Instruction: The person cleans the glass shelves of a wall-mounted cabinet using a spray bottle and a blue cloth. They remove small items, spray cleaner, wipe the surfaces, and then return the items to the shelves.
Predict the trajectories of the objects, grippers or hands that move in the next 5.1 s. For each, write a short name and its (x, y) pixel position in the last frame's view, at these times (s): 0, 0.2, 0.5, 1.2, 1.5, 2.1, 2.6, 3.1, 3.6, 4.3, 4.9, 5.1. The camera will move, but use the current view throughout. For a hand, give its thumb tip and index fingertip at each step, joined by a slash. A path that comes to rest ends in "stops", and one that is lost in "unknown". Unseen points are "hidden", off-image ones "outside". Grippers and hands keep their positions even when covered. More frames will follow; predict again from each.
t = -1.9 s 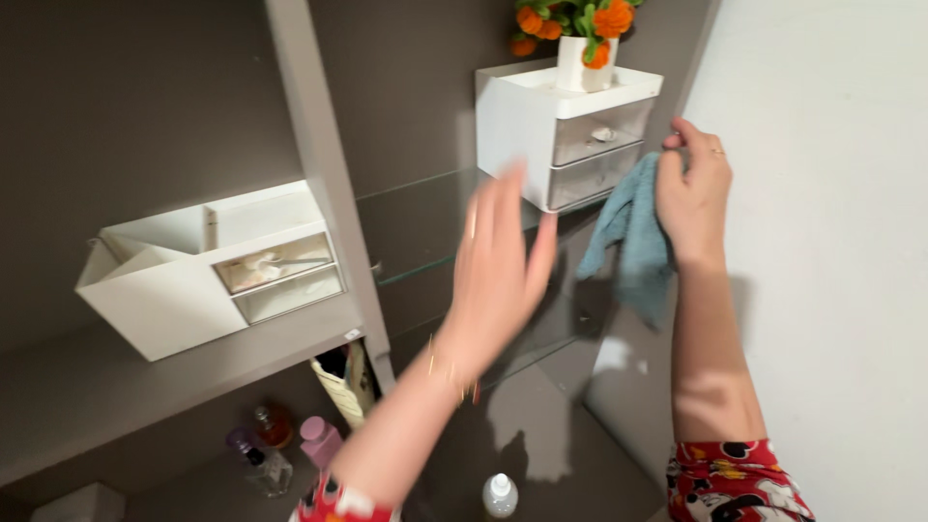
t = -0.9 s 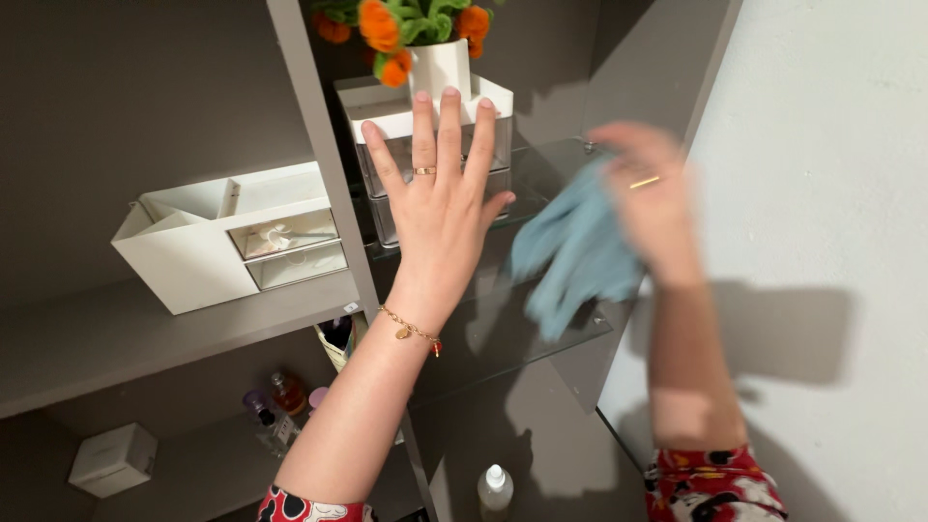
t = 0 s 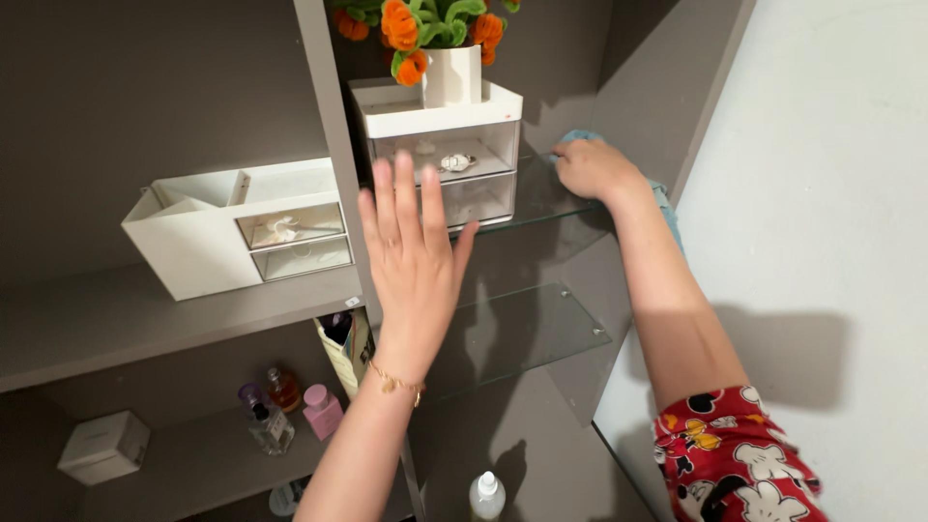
blue cloth: (583, 142) (634, 215) (594, 262) (551, 245) (573, 216) (610, 218) (605, 222) (671, 388) (649, 357) (485, 235) (467, 289) (500, 346)
white two-drawer box with flower vase: (439, 157) (439, 157) (439, 157) (439, 157) (439, 157) (439, 157) (439, 157) (542, 142) (584, 126) (612, 129) stops
left hand: (473, 225)/(430, 170) (486, 257)/(458, 215) (470, 262)/(456, 224) (471, 271)/(461, 226) (469, 274)/(463, 228) (535, 205)/(538, 154) (501, 177)/(408, 136) (552, 175)/(494, 99) (579, 191)/(532, 133) (503, 501)/(467, 456) (520, 519)/(480, 472) (516, 514)/(474, 471)
right hand: (560, 162)/(549, 153) (541, 187)/(521, 181) (634, 205)/(609, 198) (522, 191)/(516, 193) (567, 221)/(558, 184) (586, 169)/(579, 176) (605, 174)/(599, 173) (717, 353)/(691, 347) (697, 345)/(680, 311) (448, 176)/(459, 177) (491, 306)/(476, 287) (451, 340)/(446, 322)

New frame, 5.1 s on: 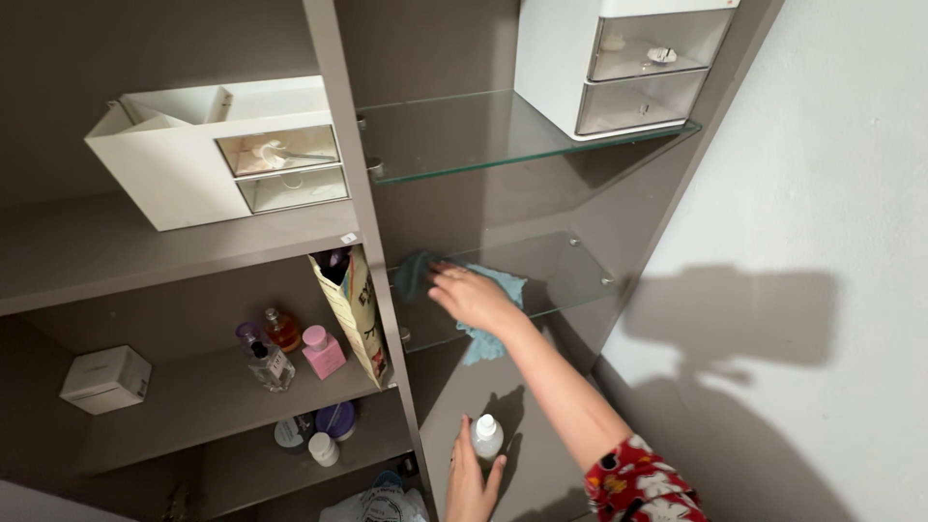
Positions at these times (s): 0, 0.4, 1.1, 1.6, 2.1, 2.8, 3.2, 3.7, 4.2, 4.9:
blue cloth: (490, 297) (556, 285) (560, 353) (538, 393) (589, 399) (597, 398) (639, 413) (523, 404) (543, 398) (653, 440)
white organizer with compartments and drawers: (225, 154) (225, 154) (227, 158) (205, 175) (148, 200) (247, 433) (410, 454) (466, 453) (478, 462) (535, 392)
left hand: (501, 459)/(461, 419) (488, 456)/(435, 414) (153, 148)/(103, 105) (176, 184)/(115, 152) (125, 234)/outside (288, 518)/(114, 472) outside/(293, 487) outside/(375, 482) outside/(412, 501) (469, 419)/(428, 337)
right hand: (440, 290)/(434, 271) (539, 262)/(533, 250) (591, 326)/(577, 324) (575, 359)/(560, 355) (627, 375)/(613, 367) (645, 393)/(628, 382) (679, 436)/(669, 416) (514, 467)/(494, 446) (541, 436)/(529, 419) (704, 431)/(709, 392)

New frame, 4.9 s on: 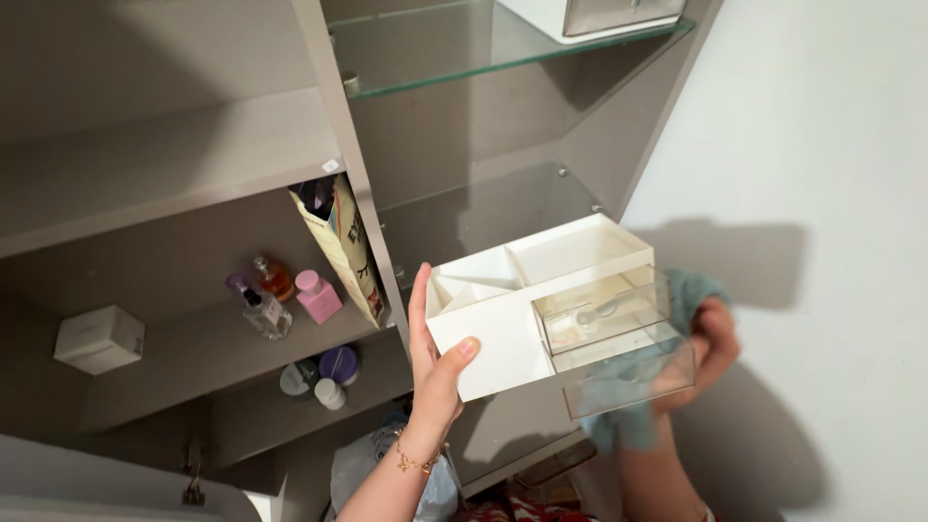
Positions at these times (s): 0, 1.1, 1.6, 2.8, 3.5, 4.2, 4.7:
blue cloth: (655, 355) (585, 335) (585, 340) (468, 108) (616, 81) (623, 96) (628, 70)
white organizer with compartments and drawers: (539, 312) (452, 11) outside outside outside outside outside
left hand: (474, 342)/(428, 267) (430, 64)/outside (456, 22)/outside outside (472, 1)/outside (452, 94)/(393, 30) (493, 71)/(406, 8)
right hand: (708, 343)/(713, 306) (607, 283)/(605, 277) (595, 292)/(592, 286) (450, 122)/(447, 78) (626, 68)/(643, 17) (653, 65)/outside (641, 60)/outside

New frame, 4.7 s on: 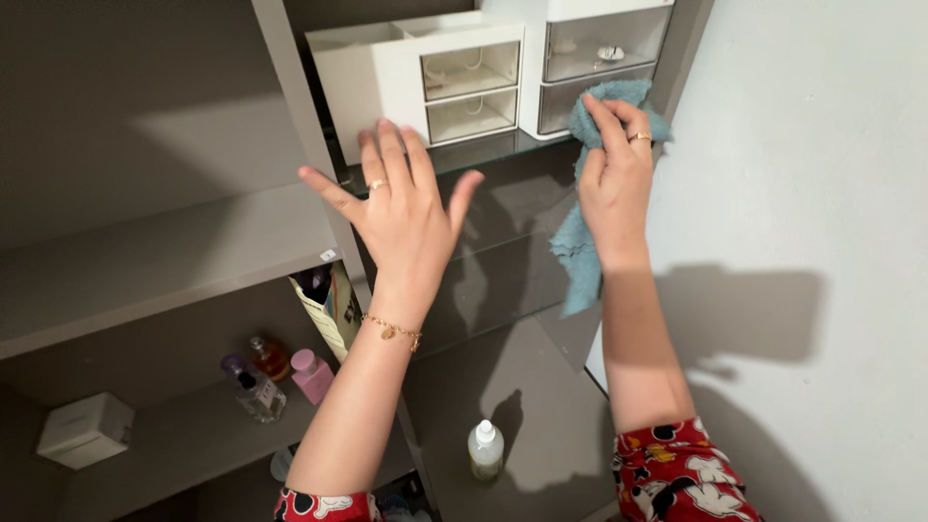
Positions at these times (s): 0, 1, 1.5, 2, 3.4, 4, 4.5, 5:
blue cloth: (594, 160) (467, 136) (489, 121) (554, 257) (472, 415) (483, 413) (504, 358) (551, 418)
spray bottle: (486, 449) (486, 449) (486, 449) (486, 449) (483, 473) (488, 492) (488, 501) (502, 488)
left hand: (477, 169)/(400, 127) (444, 220)/(393, 179) (395, 233)/(375, 175) (500, 402)/(462, 358) (507, 499)/(484, 458) outside/(480, 480) outside/(479, 484) (520, 519)/(490, 476)
right hand: (605, 150)/(588, 98) (455, 179)/(431, 145) (499, 164)/(479, 135) (535, 259)/(530, 247) (459, 433)/(451, 423) (456, 425)/(453, 417) (486, 376)/(489, 355) (565, 443)/(558, 424)

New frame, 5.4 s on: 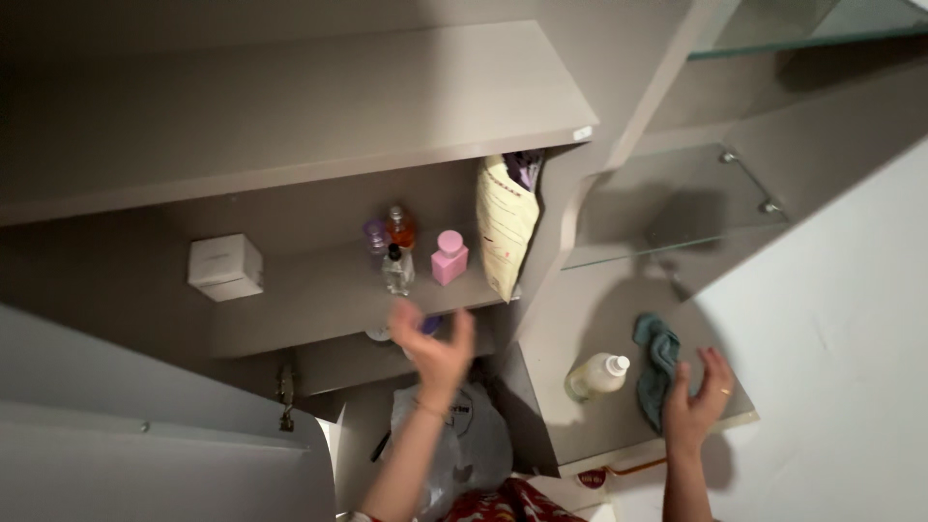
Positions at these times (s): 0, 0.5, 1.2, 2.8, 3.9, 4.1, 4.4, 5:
pink perfume bottle: (450, 258) (443, 243) (430, 239) outside outside outside outside outside
amber perfume bottle: (400, 229) (400, 229) (405, 245) hidden outside outside hidden hidden
clear glass perfume bottle: (397, 270) (387, 249) (351, 315) hidden hidden hidden hidden outside
purple perfume bottle: (376, 235) (368, 232) (326, 284) hidden hidden hidden hidden outside
left hand: (473, 316)/(413, 301) (409, 252)/(370, 222) (380, 319)/(354, 273) outside outside outside outside outside
right hand: (676, 367)/(689, 354) (426, 252)/(445, 211) (393, 253)/(426, 220) outside outside outside outside outside

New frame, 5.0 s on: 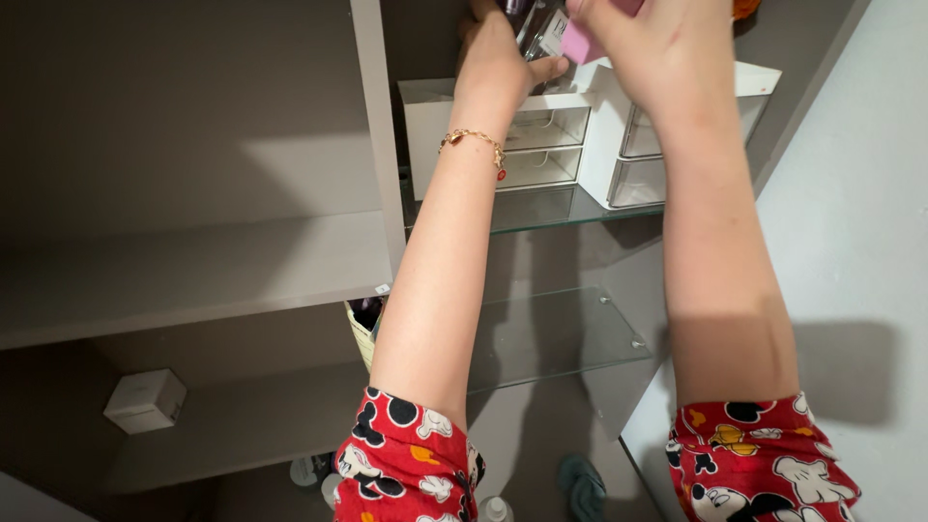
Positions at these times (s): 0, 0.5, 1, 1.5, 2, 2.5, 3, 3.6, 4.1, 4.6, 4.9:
blue cloth: (583, 487) (583, 487) (583, 487) (583, 487) (583, 487) (583, 487) (582, 501) (492, 457) (468, 348) (565, 340) (448, 399)
spray bottle: (496, 510) (496, 510) (496, 510) (496, 510) (496, 510) (496, 510) (496, 510) (500, 519) outside outside outside
pink perfume bottle: (592, 32) (597, 26) (621, 24) (509, 40) (527, 81) (527, 81) (527, 81) hidden hidden hidden hidden
clear glass perfume bottle: (547, 35) (557, 49) (562, 63) (562, 63) (562, 63) (562, 63) hidden hidden hidden hidden hidden
left hand: (562, 67)/(498, 21) (532, 69)/(524, 47) (546, 65)/(530, 51) (481, 35)/(477, 32) (504, 82)/(495, 74) (516, 75)/(506, 73) (546, 408)/(540, 370) outside/(491, 499) outside/(488, 506) outside/(488, 516) outside/(493, 515)
right hand: (593, 9)/outside outside/(632, 1) outside (504, 41)/outside (604, 119)/(632, 80) (596, 427)/(596, 405) outside/(566, 514) (512, 468)/(508, 451) (470, 325)/(484, 316) (578, 322)/(577, 305) (444, 361)/(452, 354)

